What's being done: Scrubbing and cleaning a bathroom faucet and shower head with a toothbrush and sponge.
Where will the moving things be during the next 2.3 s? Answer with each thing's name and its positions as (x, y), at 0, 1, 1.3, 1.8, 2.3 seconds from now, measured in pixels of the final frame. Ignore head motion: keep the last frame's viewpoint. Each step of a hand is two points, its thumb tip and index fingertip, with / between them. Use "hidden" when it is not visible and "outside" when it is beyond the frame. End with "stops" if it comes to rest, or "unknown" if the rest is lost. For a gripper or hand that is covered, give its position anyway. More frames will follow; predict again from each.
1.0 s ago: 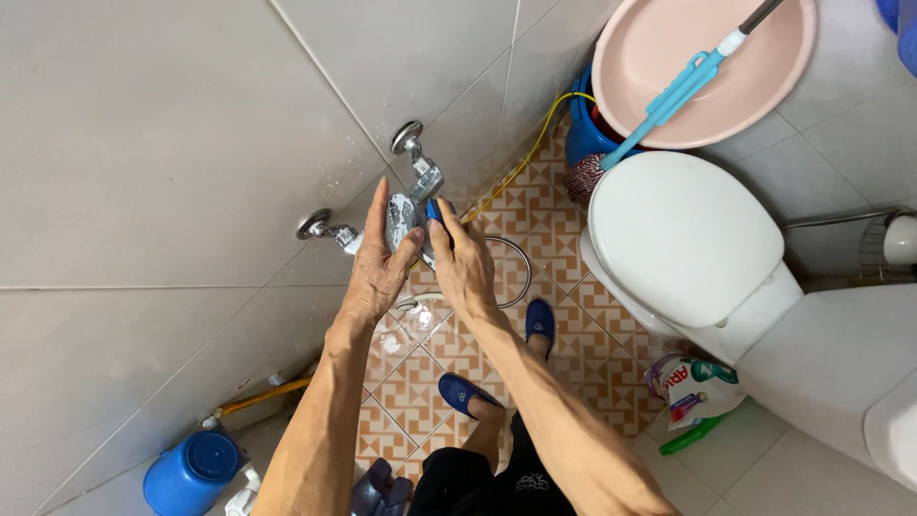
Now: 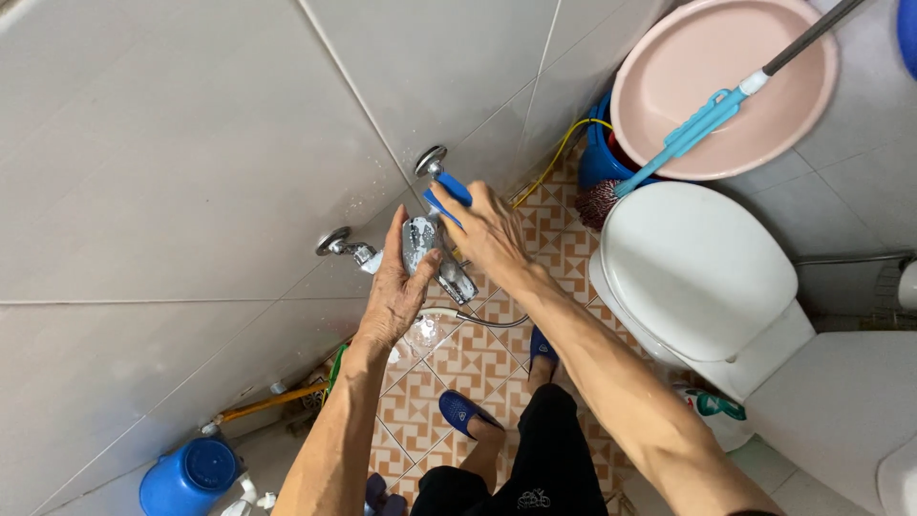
blue scrubbing sponge: (449, 195) (385, 194) (381, 199) (414, 179) (402, 192)
left hand: (437, 253)/(399, 206) (422, 235)/(379, 226) (427, 238)/(384, 228) (420, 245)/(379, 235) (422, 244)/(382, 234)
right hand: (446, 221)/(436, 187) (422, 194)/(393, 203) (420, 199)/(389, 207) (435, 185)/(406, 197) (428, 191)/(400, 203)

